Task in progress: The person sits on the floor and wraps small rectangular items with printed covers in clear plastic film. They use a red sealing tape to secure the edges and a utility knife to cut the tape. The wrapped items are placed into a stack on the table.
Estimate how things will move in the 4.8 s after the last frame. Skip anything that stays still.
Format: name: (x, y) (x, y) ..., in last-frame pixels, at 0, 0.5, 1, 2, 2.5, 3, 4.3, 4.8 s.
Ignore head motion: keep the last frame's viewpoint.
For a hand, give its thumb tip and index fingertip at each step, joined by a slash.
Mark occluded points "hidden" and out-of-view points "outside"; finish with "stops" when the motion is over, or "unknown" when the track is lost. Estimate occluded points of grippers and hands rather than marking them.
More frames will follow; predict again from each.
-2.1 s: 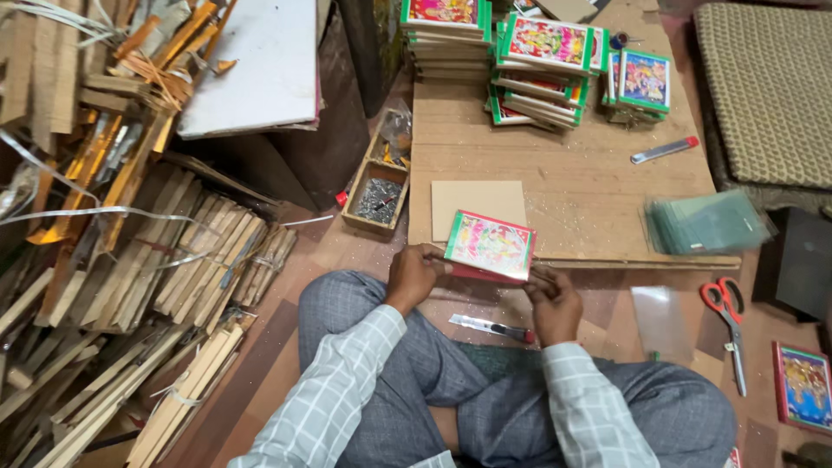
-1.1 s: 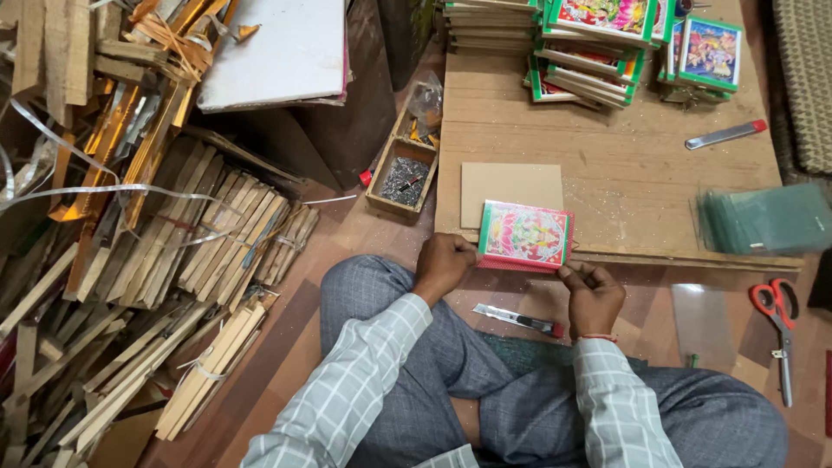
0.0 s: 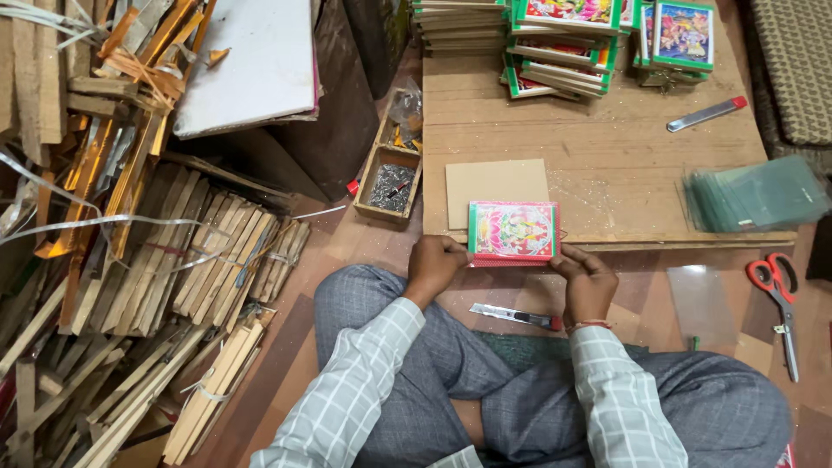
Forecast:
red-edged deity picture frame: (514, 233) (513, 232) (512, 232) (519, 230) (530, 212) (504, 203) (511, 206) (512, 206)
red tape roll: hidden hidden hidden hidden (495, 276) hidden (564, 215) (562, 214)
left hand: (470, 256)/(463, 256) (470, 257)/(465, 258) (469, 259)/(466, 258) (473, 257)/(473, 260) (491, 257)/(495, 260) (481, 194)/(475, 187) (482, 185)/(481, 190) (482, 180)/(480, 188)
right hand: (557, 261)/(562, 247) (561, 258)/(565, 244) (558, 257)/(563, 243) (486, 255)/(505, 246) (512, 253)/(515, 247) (554, 202)/(549, 204) (552, 190)/(553, 192) (550, 189)/(552, 195)

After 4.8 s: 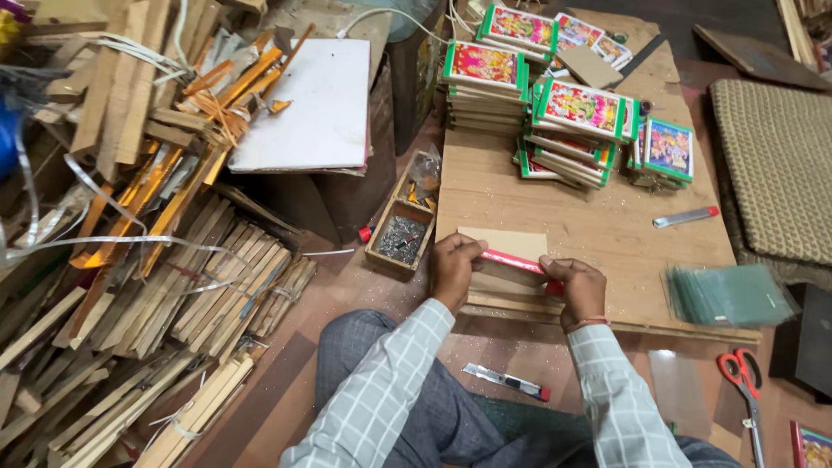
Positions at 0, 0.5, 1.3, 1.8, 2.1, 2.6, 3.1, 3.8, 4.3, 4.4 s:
red-edged deity picture frame: (508, 272) (490, 271) (483, 265) (519, 276) (518, 280) (524, 280) (495, 262) (511, 287) (504, 284) (504, 283)
red tape roll: (554, 286) (564, 283) (564, 278) (543, 275) (535, 272) (546, 274) (537, 303) (522, 350) (508, 339) (508, 339)
left hand: (483, 244)/(481, 251) (483, 244)/(481, 251) (465, 251)/(468, 243) (498, 267)/(519, 253) (529, 273)/(532, 265) (531, 270)/(529, 265) (459, 245)/(461, 237) (507, 385)/(517, 354) (503, 381)/(511, 348) (508, 375)/(509, 343)
right hand: (545, 261)/(546, 267) (514, 278)/(507, 257) (510, 268)/(498, 251) (555, 274)/(561, 267) (551, 271)/(548, 267) (536, 264)/(549, 260) (541, 258)/(551, 242) (531, 313)/(527, 312) (522, 313)/(521, 315) (523, 313)/(522, 315)

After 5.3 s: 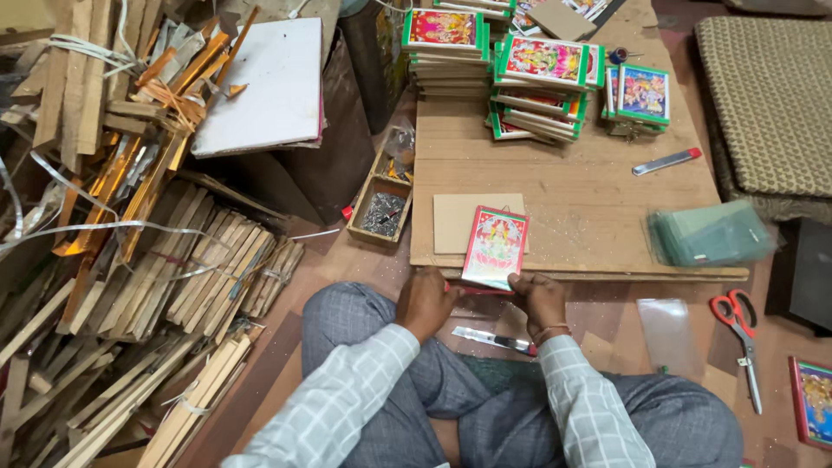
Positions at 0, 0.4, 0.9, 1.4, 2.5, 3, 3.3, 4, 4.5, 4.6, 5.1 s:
utility knife with black slider and red cap: (495, 339) (495, 339) (495, 339) (495, 339) (495, 339) (474, 333) (490, 339) (467, 313) (466, 311) (467, 313) (494, 338)
left hand: (460, 290)/(442, 291) (469, 289)/(460, 278) (473, 284)/(469, 281) (473, 284)/(468, 290) (483, 291)/(482, 294) (487, 287)/(483, 291) (491, 284)/(490, 293) (494, 287)/(496, 289) (494, 289)/(495, 291) (493, 287)/(496, 287) (464, 247)/(458, 215)
right hand: (515, 277)/(513, 277) (533, 289)/(536, 278) (529, 293)/(533, 287) (528, 293)/(530, 289) (522, 283)/(537, 275) (504, 338)/(508, 332) (505, 340)/(511, 334) (506, 339)/(507, 303) (503, 334)/(503, 298) (504, 339)/(504, 301) (510, 300)/(517, 290)

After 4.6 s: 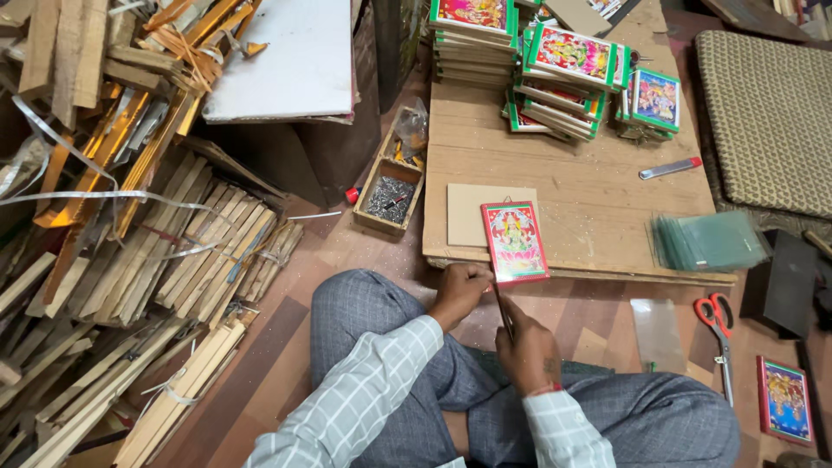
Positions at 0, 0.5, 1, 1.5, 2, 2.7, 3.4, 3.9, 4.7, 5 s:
red-edged deity picture frame: (515, 242) (515, 242) (512, 237) (514, 240) (546, 259) (514, 225) (518, 237) (524, 240) (529, 238) (517, 232)
utility knife with black slider and red cap: (503, 312) (519, 329) stops
left hand: (488, 279)/(490, 279) (464, 237)/(460, 205) (466, 230)/(460, 202) (466, 220)/(457, 204) (486, 235)/(500, 233) (505, 206)/(504, 201) (512, 219)/(510, 222) (516, 221)/(512, 227) (523, 231)/(525, 213) (509, 228)/(509, 216)
right hand: (501, 331)/(503, 294) (508, 293)/(515, 283) (489, 283)/(511, 266) (507, 269)/(506, 266) (580, 292)/(580, 280) (538, 226)/(541, 211) (549, 229)/(543, 227) (553, 232)/(552, 227) (536, 234)/(538, 224) (534, 233)/(540, 225)

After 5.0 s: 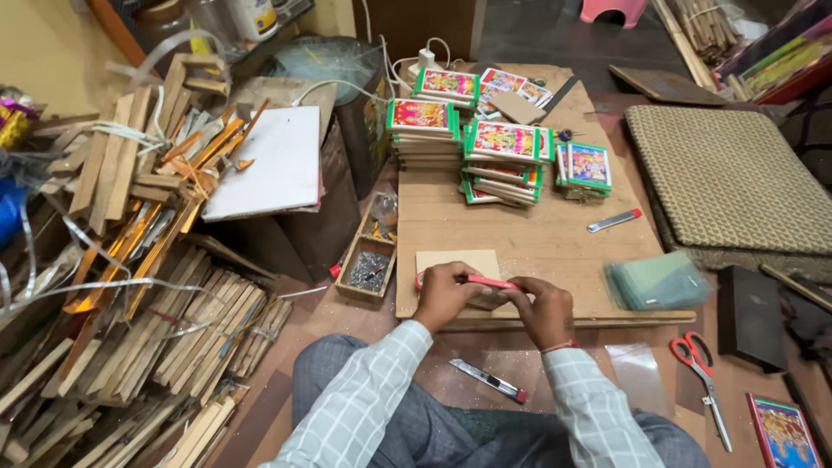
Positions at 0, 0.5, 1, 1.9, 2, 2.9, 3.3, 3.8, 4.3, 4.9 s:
red-edged deity picture frame: (489, 291) (489, 335) (485, 386) outside outside outside outside outside hidden hidden
left hand: (482, 288)/(481, 277) (484, 282)/(484, 287) (486, 316)/(487, 323) (542, 370)/(544, 358) (520, 372)/(522, 363) outside outside outside (591, 421)/(596, 400) (472, 171)/(455, 160)
right hand: (504, 290)/(510, 282) (526, 311)/(534, 288) (535, 350)/(530, 338) outside outside outside outside outside unknown

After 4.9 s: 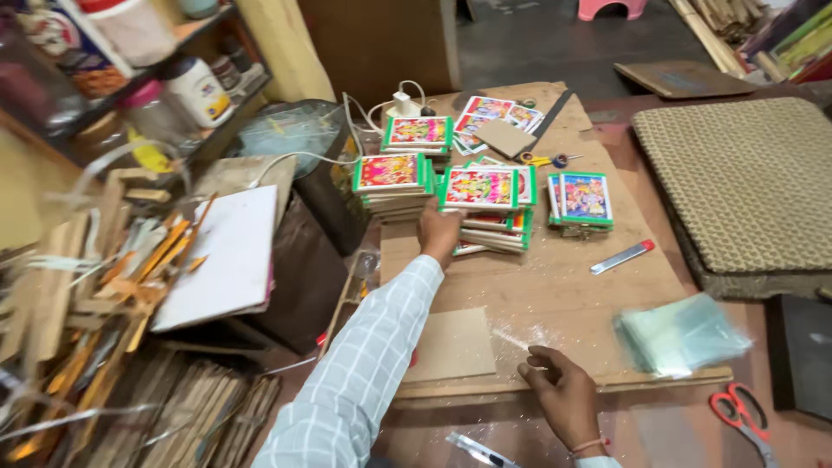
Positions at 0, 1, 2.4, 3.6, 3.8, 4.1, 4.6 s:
red tape roll: (412, 356) (412, 356) (401, 301) stops
green-edged deity picture frame: (478, 187) (565, 291) (452, 374) stops
clear plastic film sheet: hidden hidden hidden (640, 367) (579, 402) (558, 391) (559, 449)
left hand: (462, 212)/(444, 201) (555, 361)/(551, 350) (406, 322)/(403, 297) (530, 368)/(516, 329) (545, 366)/(547, 347) (534, 406)/(541, 395) (533, 422)/(539, 412)
right hand: (523, 369)/(531, 352) (587, 324)/(592, 314) (585, 352)/(604, 348) (645, 366)/(646, 357) (587, 404)/(599, 384) (571, 409)/(578, 380) (595, 410)/(586, 384)

